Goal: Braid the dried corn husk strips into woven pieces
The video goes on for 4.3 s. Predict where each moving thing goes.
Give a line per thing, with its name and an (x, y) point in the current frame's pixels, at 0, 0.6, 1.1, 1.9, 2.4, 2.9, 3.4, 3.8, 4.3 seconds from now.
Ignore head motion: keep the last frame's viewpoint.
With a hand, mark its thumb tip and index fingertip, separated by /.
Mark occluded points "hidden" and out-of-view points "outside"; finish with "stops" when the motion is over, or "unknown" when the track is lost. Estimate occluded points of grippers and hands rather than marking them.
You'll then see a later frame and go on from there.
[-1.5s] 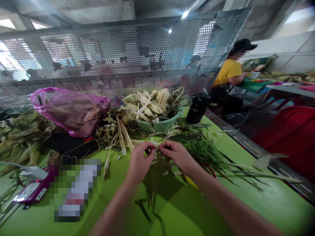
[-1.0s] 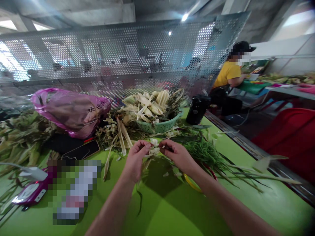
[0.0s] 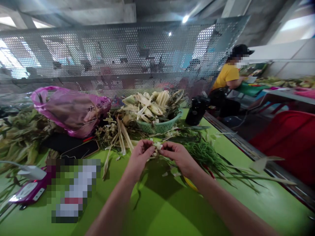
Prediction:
woven corn husk piece: (157, 150) (158, 151) (155, 149) (157, 150) (157, 148) (156, 150) (156, 147) (150, 148) (146, 149)
scissors with yellow and red handles: (188, 180) (188, 180) (188, 180) (188, 180) (188, 180) (188, 180) (188, 180) (182, 168) (200, 183)
left hand: (156, 147)/(153, 145) (159, 150)/(157, 152) (156, 148)/(154, 148) (159, 153)/(156, 149) (156, 149)/(156, 148) (158, 152)/(158, 153) (155, 149)/(152, 151) (151, 147)/(148, 150) (146, 146)/(144, 149)
right hand: (159, 151)/(161, 151) (159, 150)/(160, 149) (158, 150)/(160, 150) (158, 150)/(160, 151) (161, 147)/(162, 147) (161, 148)/(160, 148) (168, 145)/(166, 141) (196, 177)/(192, 169) (210, 192)/(197, 171)

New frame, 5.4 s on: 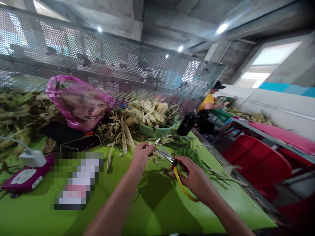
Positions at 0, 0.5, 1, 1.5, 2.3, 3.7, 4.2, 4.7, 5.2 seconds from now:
woven corn husk piece: (153, 147) (154, 149) (156, 149) (163, 152) (163, 151) (150, 145) (151, 145) (157, 147) (161, 148)
scissors with yellow and red handles: (176, 168) (174, 165) (183, 162) (175, 141) (178, 136) (174, 150) (173, 152) (178, 141) (180, 142)
left hand: (156, 145)/(152, 148) (158, 148)/(155, 150) (158, 146)/(155, 149) (159, 151)/(163, 150) (166, 150)/(163, 151) (152, 140)/(150, 141) (153, 140)/(150, 142) (156, 144)/(157, 143) (165, 149)/(159, 148)
right hand: (173, 172)/(173, 159) (172, 168)/(171, 157) (176, 164)/(177, 156) (169, 143)/(169, 140) (168, 144)/(166, 136) (165, 159)/(161, 153) (163, 160)/(161, 154) (165, 148)/(165, 141) (165, 148)/(166, 141)

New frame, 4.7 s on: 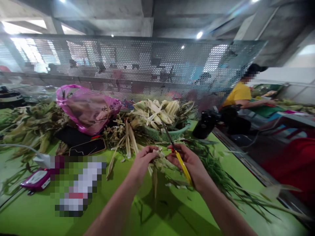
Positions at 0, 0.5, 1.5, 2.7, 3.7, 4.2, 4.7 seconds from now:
woven corn husk piece: (158, 156) (164, 157) (170, 164) (165, 160) (149, 149) stops
scissors with yellow and red handles: (177, 154) (176, 156) (182, 154) (179, 153) (168, 162) (162, 166) (163, 165)
left hand: (158, 153)/(159, 150) (167, 159)/(162, 156) (177, 172)/(168, 166) (166, 158)/(163, 157) (150, 146)/(149, 145) (147, 144)/(146, 144) (150, 146)/(148, 146)

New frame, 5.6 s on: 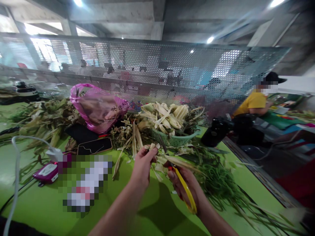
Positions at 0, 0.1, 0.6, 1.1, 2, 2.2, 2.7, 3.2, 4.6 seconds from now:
woven corn husk piece: (157, 151) (157, 152) (167, 158) (169, 161) (156, 150) (150, 147) (150, 147) (149, 147) (172, 163)
scissors with yellow and red handles: (177, 166) (177, 166) (185, 160) (188, 160) (186, 159) (181, 165) (181, 174) (182, 174) (194, 175)
left hand: (158, 148)/(155, 149) (158, 149)/(154, 149) (166, 155)/(160, 156) (173, 165)/(170, 165) (161, 151)/(158, 156) (155, 146)/(152, 151) (156, 150)/(153, 151) (155, 149)/(152, 152) (173, 168)/(172, 166)

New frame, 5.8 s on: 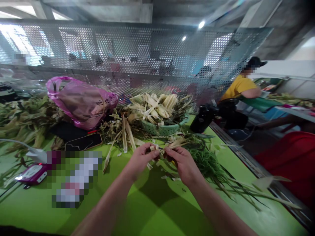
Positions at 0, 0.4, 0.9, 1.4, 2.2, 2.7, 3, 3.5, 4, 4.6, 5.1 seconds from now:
woven corn husk piece: (159, 151) (156, 148) (154, 150) (155, 147) (148, 144) (150, 146) (151, 147) (148, 145) stops
left hand: (162, 151)/(160, 152) (156, 147)/(153, 151) (157, 151)/(154, 153) (161, 148)/(155, 151) (149, 141)/(147, 143) (152, 142)/(148, 145) (153, 144)/(151, 145) (151, 141)/(147, 143) (156, 147)/(149, 146) stops
right hand: (165, 148)/(165, 152) (172, 144)/(169, 157) (162, 152)/(161, 152) (162, 151)/(162, 151) (156, 158)/(158, 162) (158, 157)/(159, 161) (160, 154)/(160, 155) (158, 156)/(161, 158) (159, 156)/(159, 158) (161, 153)/(162, 157) (156, 158)/(155, 160)

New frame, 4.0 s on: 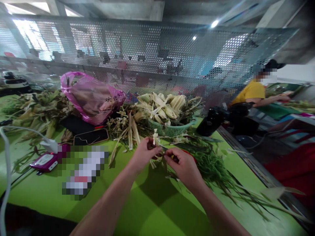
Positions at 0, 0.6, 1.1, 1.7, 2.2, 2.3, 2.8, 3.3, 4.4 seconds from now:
woven corn husk piece: (157, 144) (155, 144) (155, 144) (157, 144) (158, 146) (157, 145) (159, 146) (166, 150) (172, 151)
left hand: (163, 147)/(155, 145) (162, 147)/(156, 144) (163, 147)/(158, 144) (162, 149)/(160, 145) (164, 152)/(162, 147) (163, 151)/(162, 146) (163, 152)/(162, 147) (170, 161)/(167, 162) (169, 159)/(167, 157)
right hand: (166, 156)/(165, 158) (168, 153)/(168, 157) (162, 158)/(161, 160) (165, 154)/(166, 156) (168, 151)/(170, 153) (166, 152)/(167, 153) (165, 153)/(169, 159) (168, 152)/(166, 146) (174, 146)/(173, 148)

